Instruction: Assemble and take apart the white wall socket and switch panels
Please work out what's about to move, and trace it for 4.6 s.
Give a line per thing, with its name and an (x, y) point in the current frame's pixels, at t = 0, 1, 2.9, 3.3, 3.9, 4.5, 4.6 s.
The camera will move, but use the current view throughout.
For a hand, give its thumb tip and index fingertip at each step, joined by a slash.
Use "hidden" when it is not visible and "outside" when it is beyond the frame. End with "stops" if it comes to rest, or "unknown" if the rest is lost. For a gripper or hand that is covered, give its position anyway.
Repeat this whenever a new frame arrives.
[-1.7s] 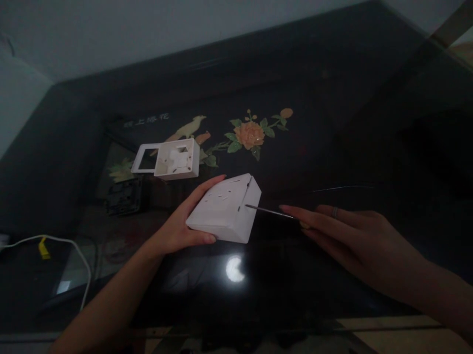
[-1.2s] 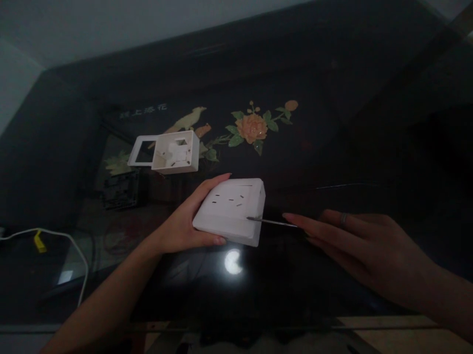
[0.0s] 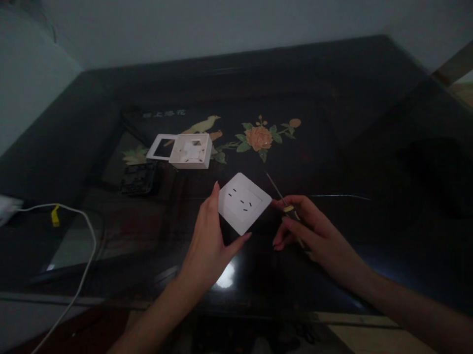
white wall socket with back box: (242, 204) (216, 209) (224, 224) (220, 217) (217, 214) (216, 209) (214, 208)
yellow and black screwdriver: (290, 212) (321, 193) (184, 185) (295, 95) (294, 193) (294, 181) (302, 146)
white square cover frame: (243, 203) (238, 214) (237, 219) (243, 211) (273, 213) (271, 214) (269, 179)
left hand: (248, 236)/(215, 186) (212, 215)/(220, 174) (234, 250)/(232, 198) (233, 254)/(223, 186) (228, 244)/(221, 187) (228, 238)/(217, 191) (230, 237)/(213, 191)
right hand: (281, 217)/(277, 206) (303, 205)/(301, 187) (175, 193)/(158, 181) (257, 110)/(268, 95) (283, 199)/(283, 186) (277, 188)/(281, 192) (277, 156)/(281, 156)

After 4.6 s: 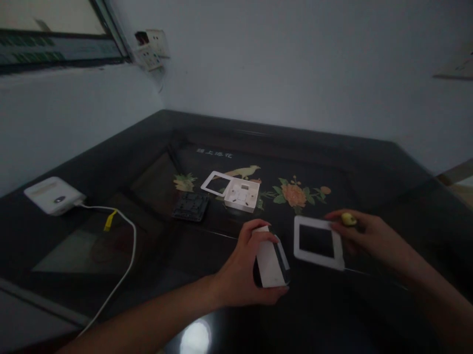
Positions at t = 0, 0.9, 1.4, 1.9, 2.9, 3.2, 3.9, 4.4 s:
white wall socket with back box: (271, 258) (273, 254) (272, 255) (272, 256) (271, 256) (273, 256) (289, 260) (289, 260)
yellow and black screwdriver: (349, 220) (280, 178) (257, 164) (258, 164) (259, 193) (324, 211) (401, 303) (387, 298)
white square cover frame: (319, 242) (257, 191) (238, 175) (246, 165) (248, 183) stops
open white mounting box: (242, 195) (242, 195) (242, 195) (242, 195) (236, 205) stops
left hand: (282, 295)/(278, 242) (288, 298)/(282, 240) (287, 296)/(281, 239) (287, 295)/(282, 240) (284, 293)/(282, 241) (281, 291)/(278, 242) (273, 283)/(284, 244) (276, 286)/(284, 245)

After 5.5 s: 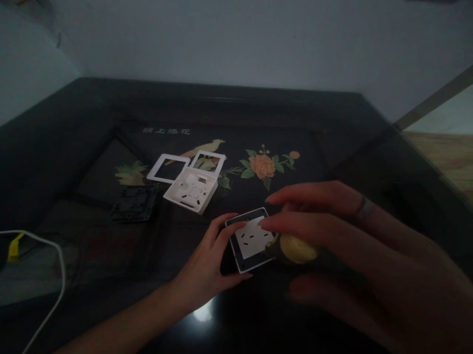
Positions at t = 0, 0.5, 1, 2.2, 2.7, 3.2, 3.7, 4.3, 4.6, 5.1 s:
white wall socket with back box: (251, 239) (250, 256) (250, 258) (247, 247) (247, 247) (247, 246) (247, 246) (247, 247) (247, 247) (249, 241)
yellow and black screwdriver: (290, 248) (293, 252) (304, 262) (289, 220) (288, 219) (288, 219) (287, 218) (294, 220) (285, 227) (285, 210)
left hand: (248, 271)/(245, 221) (248, 290)/(243, 221) (244, 284)/(256, 229) (242, 276)/(245, 218) (242, 274)/(245, 218) (243, 275)/(243, 213) (243, 275)/(243, 215) (244, 275)/(245, 215) (244, 274)/(246, 216) (244, 267)/(241, 213)
right hand: (289, 276)/(266, 244) (304, 265)/(261, 235) (298, 272)/(260, 249) (286, 229)/(264, 203) unknown

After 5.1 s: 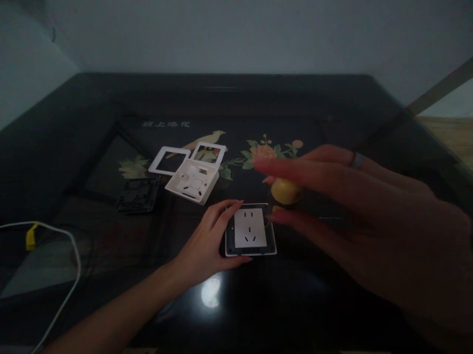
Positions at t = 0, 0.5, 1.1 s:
yellow and black screwdriver: (284, 193) (289, 195) (296, 199)

